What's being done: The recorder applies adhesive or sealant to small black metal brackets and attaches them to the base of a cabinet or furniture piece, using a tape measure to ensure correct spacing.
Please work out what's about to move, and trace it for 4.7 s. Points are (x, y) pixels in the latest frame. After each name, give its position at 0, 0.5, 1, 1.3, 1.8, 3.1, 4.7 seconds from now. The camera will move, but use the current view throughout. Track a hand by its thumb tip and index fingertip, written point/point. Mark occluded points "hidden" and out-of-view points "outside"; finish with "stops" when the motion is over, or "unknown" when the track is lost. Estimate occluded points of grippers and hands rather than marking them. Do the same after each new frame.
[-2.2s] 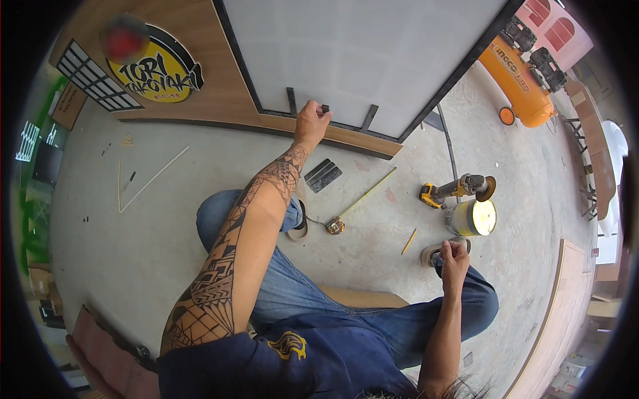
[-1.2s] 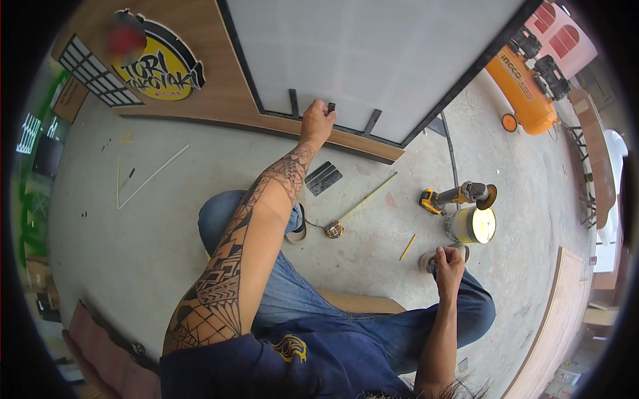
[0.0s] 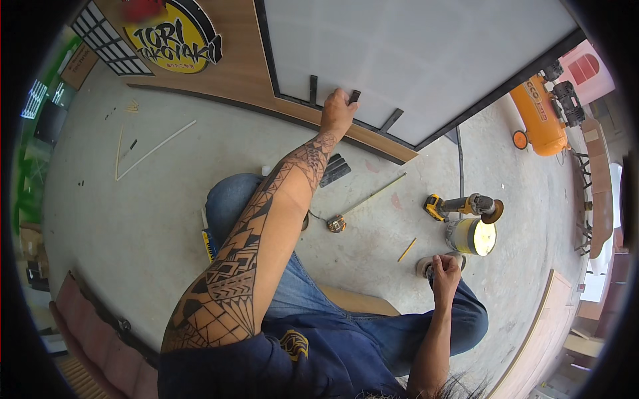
yellow tape measure: (336, 223) (336, 223) (336, 223) (336, 223) (336, 223) (419, 273) (392, 114)
left hand: (357, 102)/(347, 99) (342, 123)/(338, 124) (340, 112)/(337, 116) (347, 116)/(344, 120) (353, 162)/(345, 160) (428, 277)/(430, 266) (370, 244)/(375, 238)
right hand: (438, 256)/(438, 262) (435, 256)/(435, 260) (428, 252)/(429, 256) (429, 254)/(429, 258) (428, 248)/(429, 252) (436, 252)/(429, 244) (390, 112)/(390, 113)

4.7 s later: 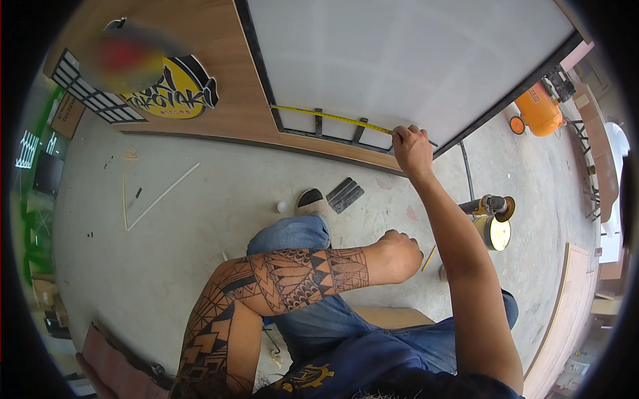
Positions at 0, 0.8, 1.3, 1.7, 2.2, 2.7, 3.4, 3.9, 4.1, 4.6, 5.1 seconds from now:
yellow tape measure: (398, 135) (400, 133) (403, 131) (397, 130) (398, 130) (397, 129) (399, 130) (398, 130) (401, 133) (394, 159) (385, 152)
left hand: (398, 268)/(401, 260) (399, 264)/(403, 258) (397, 253)/(395, 239) (364, 137)/(347, 130) (367, 124)/(352, 124) (366, 126)/(354, 126) (366, 125)/(355, 126) (367, 125)/(356, 129) (364, 135)/(348, 132) (341, 179)/(331, 177) (347, 158)/(343, 159)
right hand: (395, 133)/(395, 133) (398, 131)/(398, 131) (400, 129)/(401, 130) (397, 128)/(397, 128) (398, 128)/(398, 126) (399, 128)/(398, 126) (399, 128)/(399, 126) (399, 129)/(399, 127) (399, 132)/(400, 132) (392, 159)/(392, 158) (384, 152)/(385, 152)

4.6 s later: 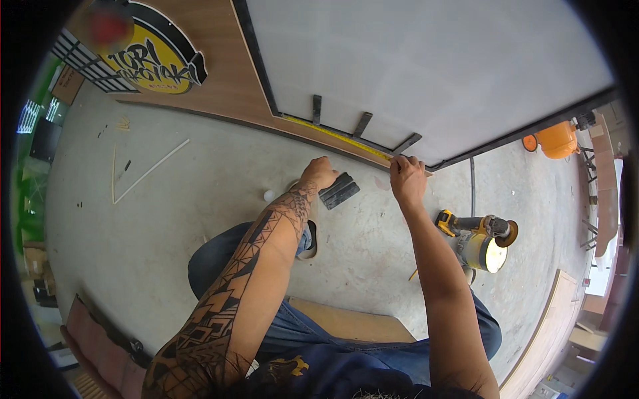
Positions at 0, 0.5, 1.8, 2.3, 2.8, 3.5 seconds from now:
yellow tape measure: (397, 163) (390, 154) (389, 152) (389, 152) (387, 161) hidden
left hand: (336, 173)/(326, 169) (346, 151)/(341, 152) (358, 139)/(348, 138) (358, 139)/(348, 138) (358, 146)/(347, 143) (335, 208)/(330, 201)
right hand: (395, 161)/(395, 159) (388, 151)/(388, 151) (387, 149)/(390, 149) (387, 150)/(388, 149) (385, 160)/(387, 157) (376, 270)/(379, 271)

